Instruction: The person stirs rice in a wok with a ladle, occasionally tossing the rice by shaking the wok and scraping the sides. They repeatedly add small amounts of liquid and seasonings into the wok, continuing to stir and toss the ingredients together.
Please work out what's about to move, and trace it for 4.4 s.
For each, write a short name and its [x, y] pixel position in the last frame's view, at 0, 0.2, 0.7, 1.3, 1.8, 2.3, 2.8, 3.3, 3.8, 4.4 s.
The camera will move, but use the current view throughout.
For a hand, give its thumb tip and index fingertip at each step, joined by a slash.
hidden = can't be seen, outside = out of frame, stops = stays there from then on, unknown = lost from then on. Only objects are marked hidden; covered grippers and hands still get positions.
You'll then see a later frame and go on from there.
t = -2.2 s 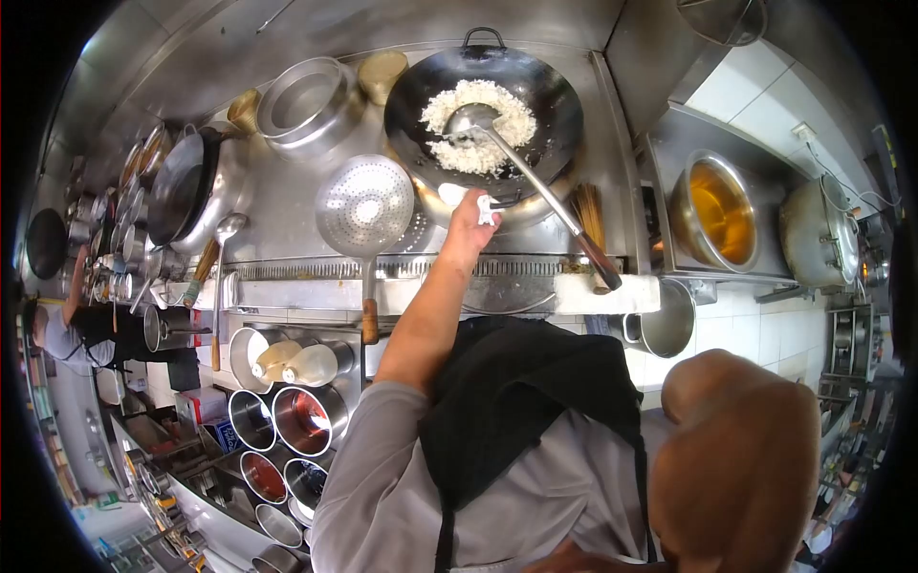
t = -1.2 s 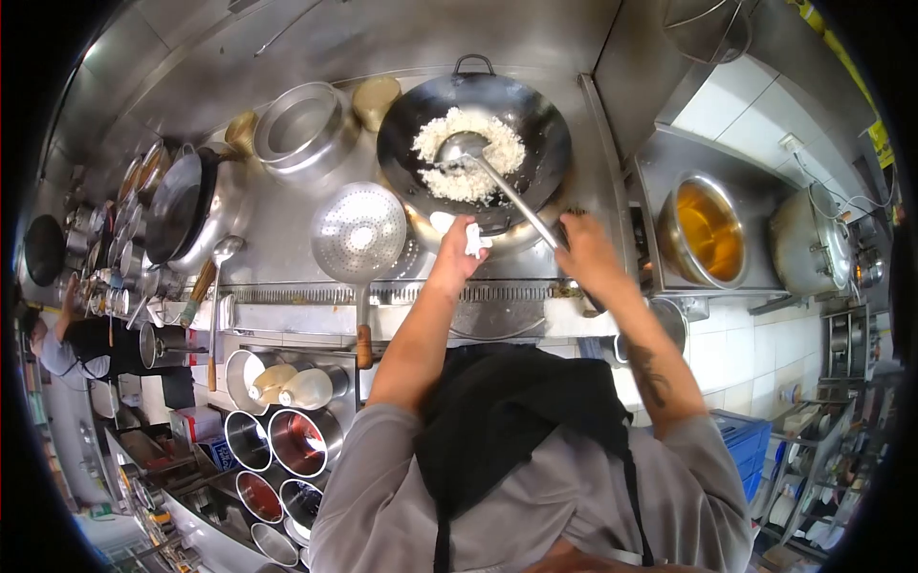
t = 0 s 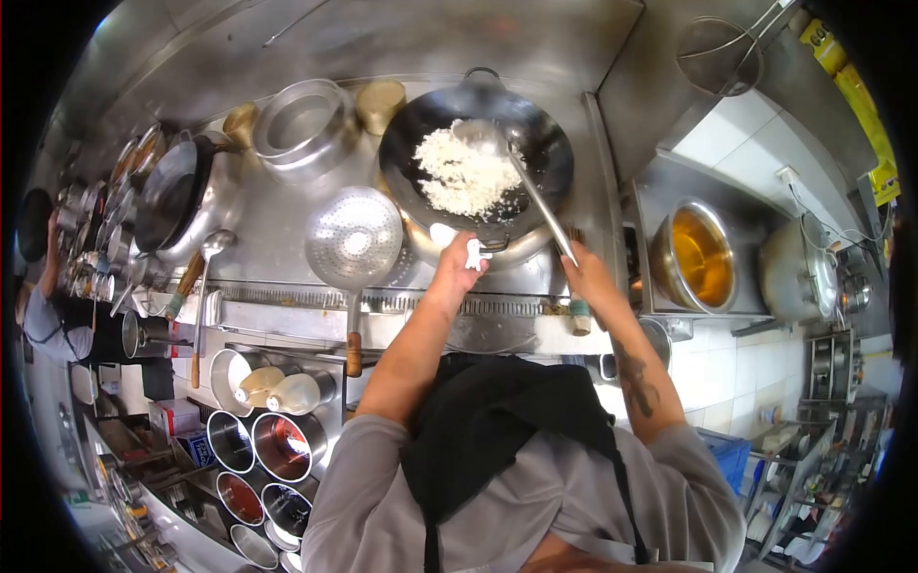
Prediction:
black wok with rice: [476, 162] [476, 160] [476, 162] [476, 161] [480, 169] [490, 197] [482, 167] [479, 160] [498, 206] [495, 192]
long steel ladle with wooden grip: [531, 191] [531, 187] [531, 196] [541, 167] [546, 207] [544, 238] [595, 196] [526, 216] [545, 242] [553, 238]
white folded cloth: [460, 246] [461, 245] [462, 244] [462, 245] [467, 258] [469, 274] [461, 245] [463, 246] [488, 293] [474, 277]
left hand: [473, 232]/[474, 235] [473, 234]/[473, 236] [473, 234]/[473, 236] [473, 233]/[473, 236] [477, 247]/[477, 247] [479, 268]/[484, 271] [473, 235]/[474, 237] [475, 234]/[476, 235] [499, 261]/[505, 262] [485, 253]/[490, 256]
right hand: [566, 259]/[571, 246] [568, 255]/[570, 243] [559, 253]/[556, 256] [555, 209]/[554, 214] [606, 272]/[608, 264] [633, 300]/[627, 286] [655, 252]/[653, 240] [585, 265]/[584, 256] [641, 299]/[634, 275] [647, 297]/[638, 271]

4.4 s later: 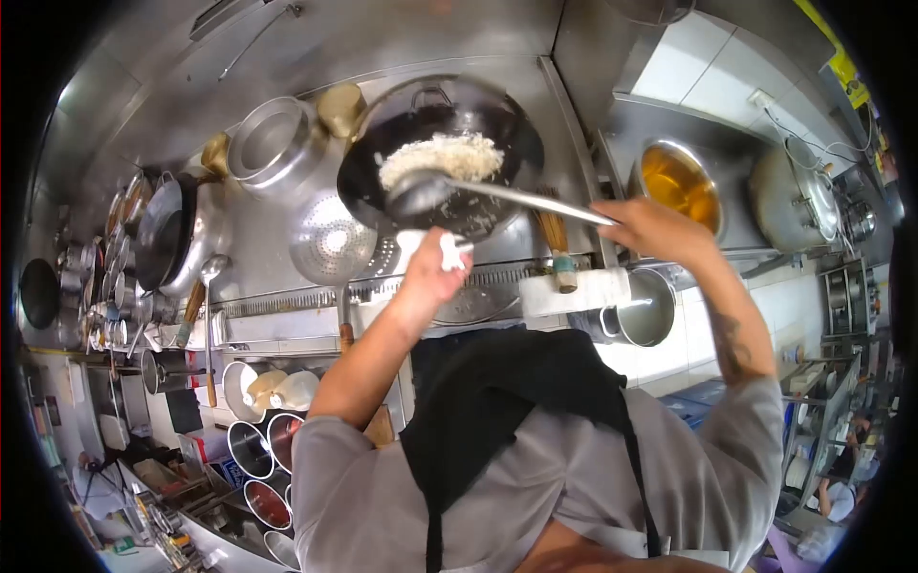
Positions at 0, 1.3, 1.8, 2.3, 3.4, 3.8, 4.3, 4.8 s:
black wok with rice: [440, 162] [432, 143] [440, 178] [437, 145] [425, 140] [425, 142] [425, 141] [427, 161]
long steel ladle with wooden grip: [509, 195] [500, 176] [504, 193] [519, 151] [470, 160] [472, 131] [466, 130] [497, 165]
white folded cloth: [436, 246] [430, 222] [443, 252] [428, 225] [430, 221] [431, 221] [430, 221] [443, 246]
right hand: [607, 231]/[594, 208] [575, 214]/[570, 200] [601, 231]/[596, 218] [608, 217]/[608, 193] [535, 223]/[528, 220] [513, 189]/[513, 195] [490, 167]/[494, 174] [576, 218]/[574, 199]

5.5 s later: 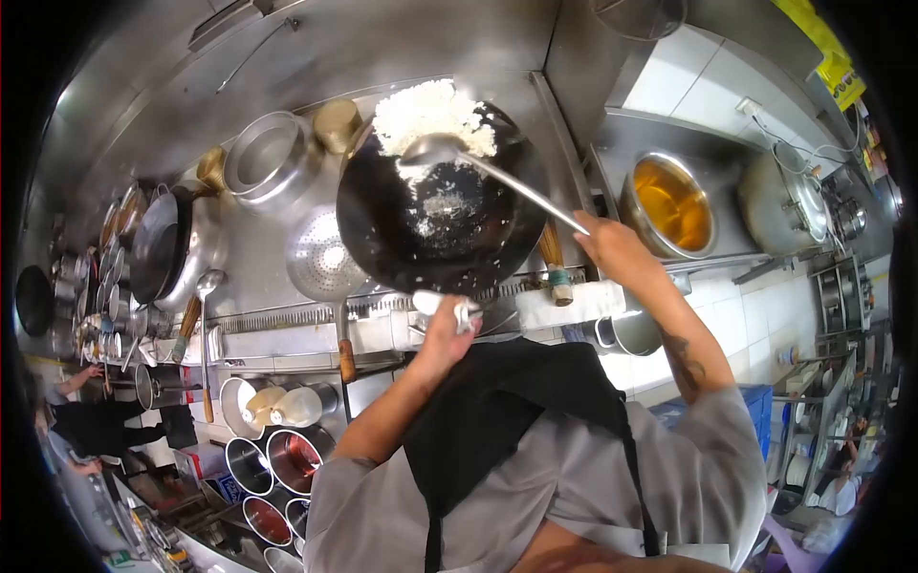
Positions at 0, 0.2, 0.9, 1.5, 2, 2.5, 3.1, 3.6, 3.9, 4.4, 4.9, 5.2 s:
black wok with rice: [442, 198] [431, 162] [421, 156] [423, 159] [422, 160] [424, 158] [434, 195] [439, 186] [434, 167] [425, 159] stops
long steel ladle with wooden grip: [505, 178] [516, 109] [449, 189] [473, 168] [464, 168] [477, 154] [493, 185] [502, 178] [537, 185] [465, 173] [456, 180] [501, 149]
white folded cloth: [448, 308] [422, 240] [427, 237] [426, 237] [426, 238] [428, 237] [446, 283] [444, 293] [426, 245] stops
left hand: [456, 288]/[460, 290] [433, 227]/[436, 229] [435, 225]/[438, 227] [435, 225]/[436, 226] [434, 225]/[436, 226] [435, 225]/[438, 225] [449, 253]/[453, 253] [449, 275]/[455, 280] [433, 233]/[435, 234] stops
right hand: [581, 237]/[580, 212] [586, 213]/[579, 182] [496, 238]/[490, 231] [526, 220]/[525, 201] [512, 225]/[505, 213] [494, 188]/[494, 189] [562, 233]/[557, 211] [570, 224]/[564, 204] [608, 224]/[602, 206] [513, 221]/[511, 211] [512, 233]/[506, 226] [518, 190]/[522, 196]

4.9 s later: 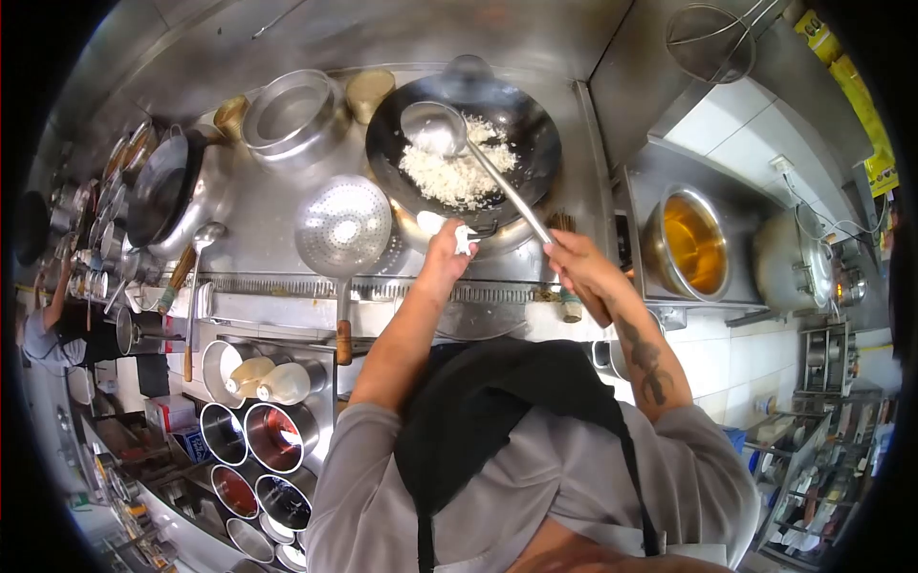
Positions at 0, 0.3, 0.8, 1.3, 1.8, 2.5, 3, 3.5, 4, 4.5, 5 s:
black wok with rice: [463, 149] [464, 149] [468, 149] [479, 197] [485, 169] [472, 150] [467, 146] [478, 172] [476, 176] [466, 146] [465, 146]
long steel ladle with wooden grip: [498, 179] [546, 156] [537, 204] [544, 232] [551, 213] [590, 197] [486, 184] [545, 214] [555, 182] [529, 160] [514, 172]
white folded cloth: [449, 232] [448, 231] [450, 232] [466, 288] [458, 254] [446, 233] [450, 232] [457, 250] [457, 290] [447, 230] [447, 230]
left hand: [460, 220]/[460, 222] [461, 220]/[460, 221] [462, 220]/[462, 223] [481, 260]/[485, 260] [474, 247]/[479, 249] [457, 221]/[460, 223] [463, 217]/[464, 221] [474, 239]/[476, 240] [469, 278]/[473, 282] [457, 219]/[458, 220] [457, 221]/[459, 223]
right hand: [546, 245]/[539, 236] [556, 201]/[557, 208] [595, 254]/[593, 246] [630, 279]/[621, 260] [627, 266]/[619, 241] [652, 246]/[648, 228] [546, 236]/[542, 226] [629, 282]/[622, 257] [622, 255]/[621, 233] [570, 227]/[549, 224] [541, 224]/[537, 222]

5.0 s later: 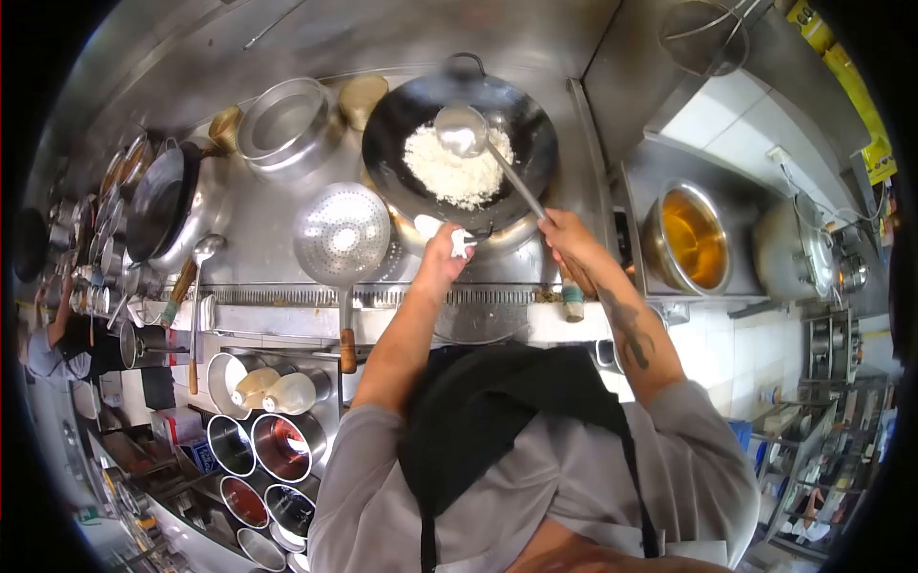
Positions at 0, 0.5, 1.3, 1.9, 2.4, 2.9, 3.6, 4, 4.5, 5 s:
black wok with rice: [460, 150] [459, 151] [461, 148] [482, 191] [469, 157] [461, 149] [462, 151] [461, 151] [460, 150] [476, 195]
long steel ladle with wooden grip: [511, 175] [511, 173] [523, 202] [543, 213] [613, 101] [507, 172] [543, 169] [556, 151] [529, 201] [537, 225]
white folded cloth: [446, 235] [447, 235] [446, 235] [470, 282] [445, 240] [449, 236] [450, 237] [449, 235] [448, 237] [469, 293]
left hand: [456, 226]/[458, 227] [457, 222]/[458, 225] [458, 225]/[458, 226] [484, 258]/[490, 257] [455, 228]/[456, 231] [459, 223]/[461, 225] [459, 224]/[460, 225] [459, 224]/[460, 225] [460, 224]/[461, 225] [478, 258]/[484, 261]
right hand: [540, 226]/[536, 224] [547, 231]/[544, 234] [587, 255]/[581, 239] [629, 264]/[622, 241] [658, 235]/[649, 195] [535, 226]/[532, 232] [576, 232]/[574, 237] [572, 203]/[573, 205] [597, 257]/[594, 242] [630, 278]/[620, 250]

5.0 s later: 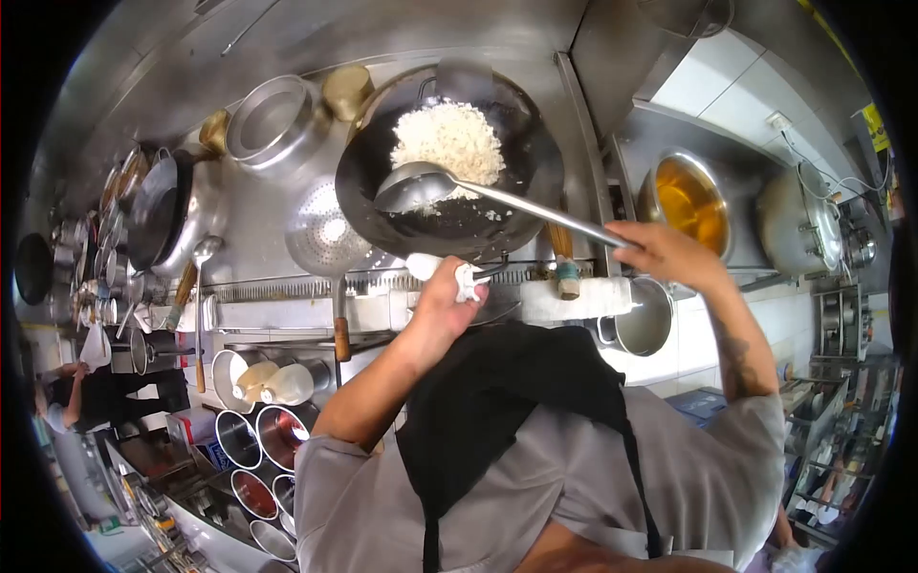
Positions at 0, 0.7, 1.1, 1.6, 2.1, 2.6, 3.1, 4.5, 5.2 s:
black wok with rice: [449, 175] [445, 135] [444, 134] [454, 153] [453, 176] [454, 162] [444, 135] [448, 145] [437, 132]
long steel ladle with wooden grip: [514, 201] [563, 146] [476, 175] [520, 187] [527, 155] [520, 165] [546, 129] [546, 113] [478, 158]
white folded cloth: [449, 275] [435, 220] [435, 219] [442, 239] [451, 295] [447, 277] [429, 219] [427, 232] [433, 219]
left hand: [456, 239]/[463, 241] [446, 206]/[447, 208] [447, 204]/[448, 205] [453, 226]/[458, 226] [456, 266]/[459, 272] [455, 257]/[459, 261] [442, 204]/[442, 205] [438, 219]/[441, 222] [442, 207]/[443, 208]
right hand: [616, 251]/[604, 222] [613, 203]/[612, 188] [533, 223]/[531, 221] [608, 246]/[600, 220] [605, 214]/[603, 199] [590, 222]/[585, 204] [576, 179]/[575, 171] [630, 221]/[628, 184] [525, 225]/[521, 226]

